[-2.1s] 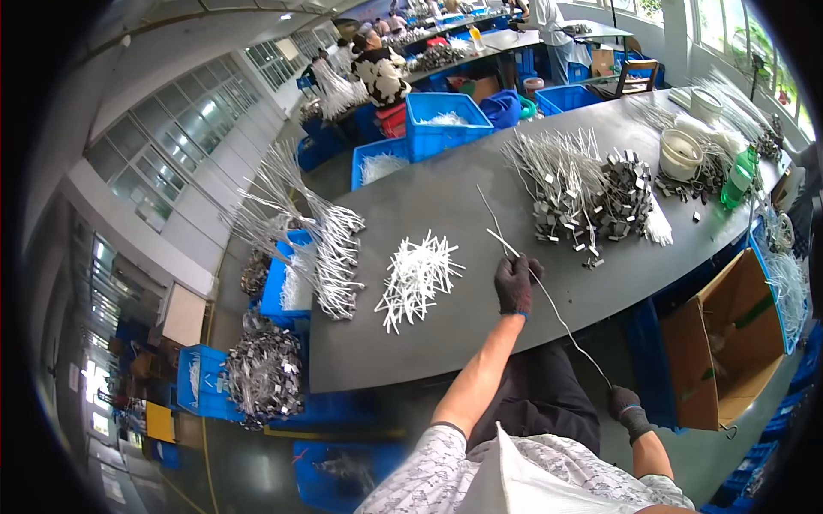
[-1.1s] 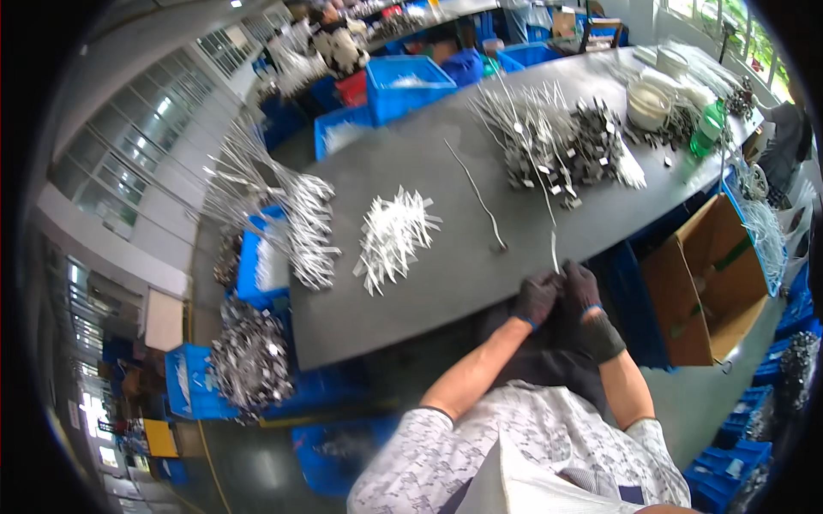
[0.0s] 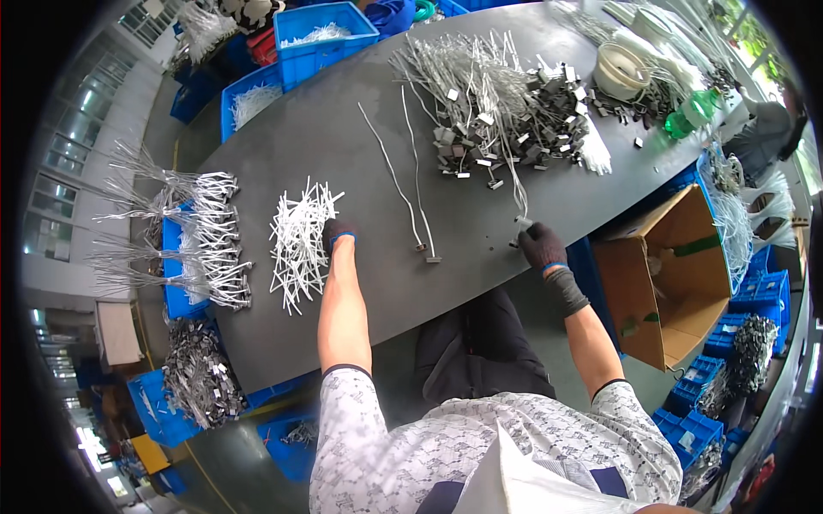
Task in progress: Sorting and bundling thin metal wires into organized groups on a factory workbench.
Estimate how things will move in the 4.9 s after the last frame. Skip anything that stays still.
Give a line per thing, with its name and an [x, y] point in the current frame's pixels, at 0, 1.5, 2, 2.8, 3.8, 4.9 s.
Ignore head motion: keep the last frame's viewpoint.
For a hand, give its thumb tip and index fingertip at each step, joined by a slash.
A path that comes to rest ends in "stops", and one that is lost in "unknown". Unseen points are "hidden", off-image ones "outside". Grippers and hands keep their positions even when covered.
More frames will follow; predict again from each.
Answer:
thin wire with metal end tab: [512, 173] [557, 289] [466, 290] [474, 286] [438, 197] [394, 166]
short white sleeve tube: hidden [464, 239] [347, 241] [389, 224] [481, 253] [413, 208]
left hand: [342, 222]/[334, 227] [480, 244]/[482, 248] [376, 242]/[379, 243] [421, 235]/[426, 240] [499, 275]/[495, 279] [364, 249]/[358, 251]
right hand: [518, 236]/[525, 233] [563, 374]/[561, 370] [543, 339]/[545, 340] [547, 353]/[545, 350] [522, 299]/[518, 287] [515, 250]/[512, 255]

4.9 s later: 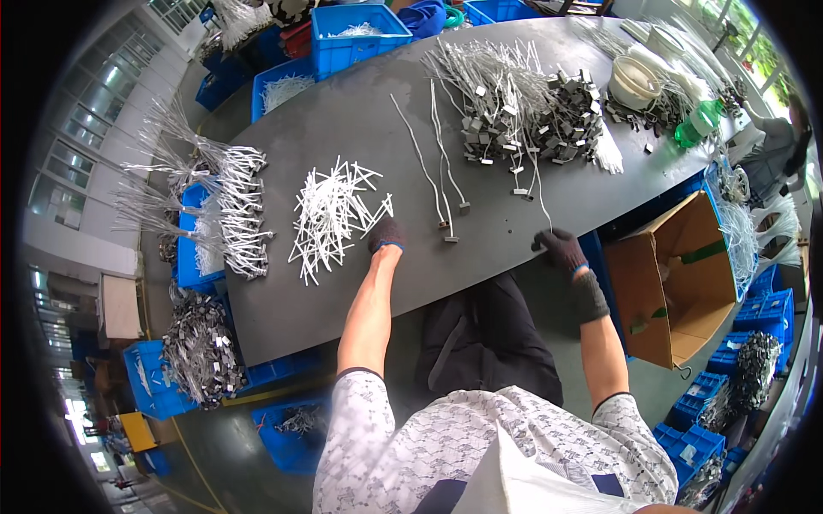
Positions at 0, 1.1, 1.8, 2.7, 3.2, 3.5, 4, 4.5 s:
thin wire with metal end tab: [538, 180] [513, 280] [454, 150] [435, 151] [435, 151] [435, 151] hidden hidden
thin wire with metal end tab: hidden hidden [533, 161] [528, 163] [551, 178] [563, 275] [500, 239] [510, 252]
short white sleeve tube: [388, 206] [420, 187] [495, 221] [448, 198] [448, 198] hidden hidden hidden
short white sleeve tube: hidden [407, 216] [407, 216] [395, 213] [422, 210] [478, 212] [422, 184] [453, 189]
left hand: [398, 227]/[392, 230] [449, 198]/[452, 205] [512, 243]/[504, 246] [404, 230]/[398, 232] [430, 223]/[431, 224] [496, 227]/[497, 230] [456, 188]/[456, 188] [478, 203]/[478, 212]
right hand: [541, 234]/[537, 240] [569, 337]/[570, 336] [526, 237]/[514, 235] [534, 192]/[525, 192] [571, 258]/[574, 255] [585, 362]/[589, 358] [559, 324]/[560, 323] [563, 339]/[565, 339]

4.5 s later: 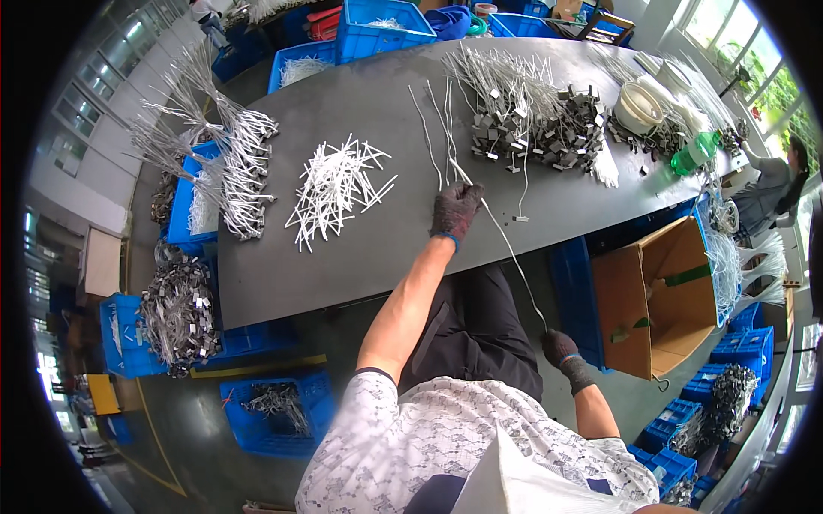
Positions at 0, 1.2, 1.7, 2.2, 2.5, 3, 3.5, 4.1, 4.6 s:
thin wire with metal end tab: [505, 242] [452, 155] [452, 155] hidden hidden hidden hidden hidden hidden
thin wire with metal end tab: [526, 170] [517, 187] [557, 253] [514, 250] [510, 245] [474, 164] [454, 142] [446, 155] [443, 159]
short white sleeve tube: [462, 173] [460, 197] hidden hidden hidden hidden hidden hidden hidden
short white sleeve tube: hidden [374, 190] [398, 207] [457, 167] [465, 159] [499, 222] [489, 219] [453, 198] [448, 201]
left hand: [482, 189]/[481, 198] [374, 211]/[371, 213] [399, 219]/[399, 219] [481, 176]/[485, 181] [483, 179]/[484, 183] [516, 244]/[513, 248] [501, 245]/[493, 245] [459, 213]/[462, 219] [389, 191]/[376, 199]
right hand: [545, 338]/[547, 339] [511, 230]/[506, 227] [557, 356]/[559, 354] [548, 337]/[550, 338] [549, 347]/[548, 345] [519, 251]/[519, 244] [487, 257]/[499, 234] [512, 189]/[519, 189] [501, 172]/[500, 172]

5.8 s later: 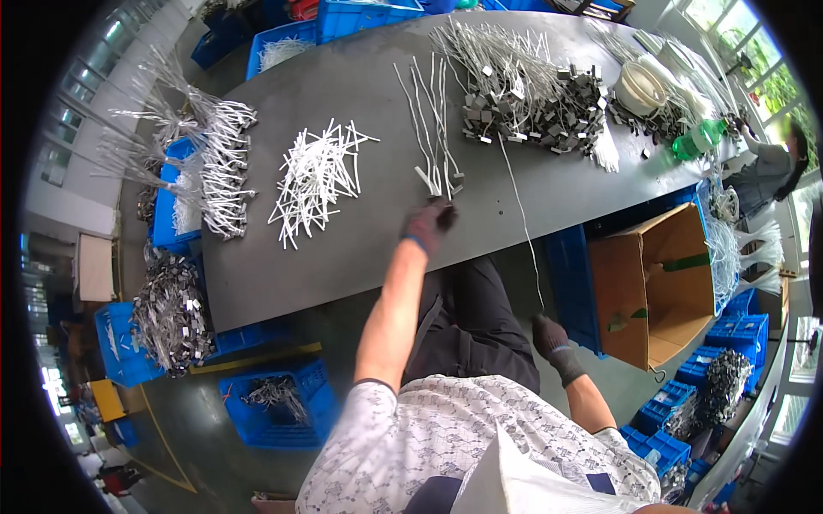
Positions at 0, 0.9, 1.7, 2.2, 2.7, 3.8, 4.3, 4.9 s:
thin wire with metal end tab: [523, 218] [462, 168] [426, 133] [438, 132] [425, 134] hidden hidden hidden
thin wire with metal end tab: hidden hidden hidden hidden hidden [522, 137] [510, 166] [526, 241]
short white sleeve tube: [426, 180] [463, 169] [478, 211] [477, 197] [441, 192] hidden hidden hidden
short white sleeve tube: hidden hidden hidden hidden hidden [375, 185] [488, 211] [489, 174]
left hand: [445, 198]/[444, 199] [482, 183]/[485, 191] [498, 235]/[496, 229] [498, 220]/[503, 224] [418, 172]/[411, 180] [385, 194]/[386, 201] [505, 225]/[507, 231] [504, 190]/[495, 193]
right hand: [538, 326]/[535, 322] [519, 279]/[514, 274] [486, 239]/[498, 221] [487, 247]/[504, 209] [510, 132]/[523, 140] [506, 186]/[508, 187] [525, 244]/[526, 240] [543, 332]/[543, 333]

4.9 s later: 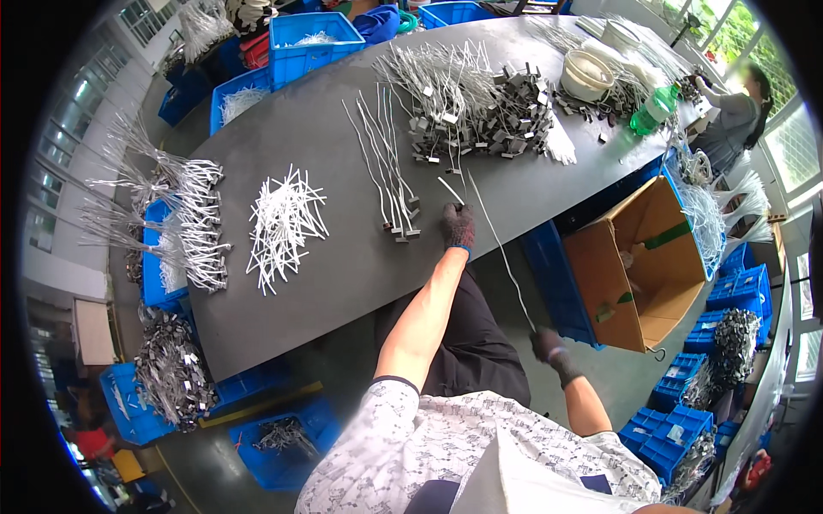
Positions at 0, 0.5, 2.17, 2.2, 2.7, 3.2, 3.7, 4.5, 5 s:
thin wire with metal end tab: [502, 251] [467, 249] [346, 171] stops
thin wire with metal end tab: hidden hidden [473, 156] [475, 156] [492, 217] [482, 254] [430, 268] [428, 177] [371, 167]
short white sleeve tube: [451, 191] [396, 183] [363, 208] stops
short white sleeve tube: hidden hidden hidden hidden [324, 210] [369, 215] [344, 213] [446, 230] [372, 202]
left hand: [468, 205]/[460, 209] [422, 187]/[426, 192] [356, 215]/[349, 222] [348, 214]/[341, 222] [338, 222]/[329, 225] [379, 229]/[382, 230] [358, 220]/[363, 220] [459, 253]/[458, 264] [374, 219]/[369, 229]
right hand: [533, 336]/[534, 337] [527, 323]/[527, 321] [473, 195]/[480, 196] [474, 196]/[479, 201] [534, 305]/[536, 294] [530, 339]/[529, 336] [517, 329]/[517, 327] [456, 264]/[459, 241] [454, 174]/[474, 162]

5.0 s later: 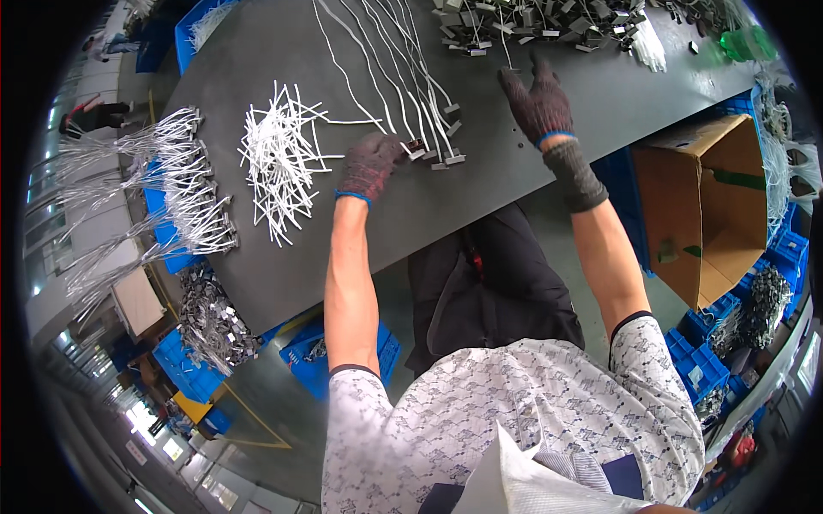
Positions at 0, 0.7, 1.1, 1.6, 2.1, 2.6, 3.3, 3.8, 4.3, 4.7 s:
thin wire with metal end tab: [503, 39] [539, 89] [551, 194] [457, 225] [492, 216] [424, 127] [388, 94] [370, 108] stops
thin wire with metal end tab: hidden hidden hidden hidden hidden hidden hidden [490, 36] [533, 58] [561, 123]
short white sleeve tube: [354, 122] [357, 116] [365, 185] [376, 161] [387, 166] [460, 183] [410, 143] [394, 148] stops
short white sleeve tube: hidden hidden hidden hidden hidden [323, 162] [323, 162] [323, 160] [335, 168] [336, 196]
left hand: [396, 138]/[391, 148] [365, 131]/[358, 137] [370, 183]/[374, 186] [404, 161]/[407, 159] [420, 172]/[428, 176] [481, 191]/[478, 198] [432, 162]/[434, 172] [330, 147]/[323, 164] [349, 164]/[352, 174] [340, 204]/[347, 198]
right hand: [510, 71]/[537, 53] [564, 176]/[554, 179] [591, 285]/[590, 279] [573, 260]/[566, 246] [588, 267]/[583, 259] [512, 216]/[509, 194] [507, 102]/[507, 100] [482, 70]/[483, 60] [542, 109]/[553, 104] [572, 226]/[566, 225]

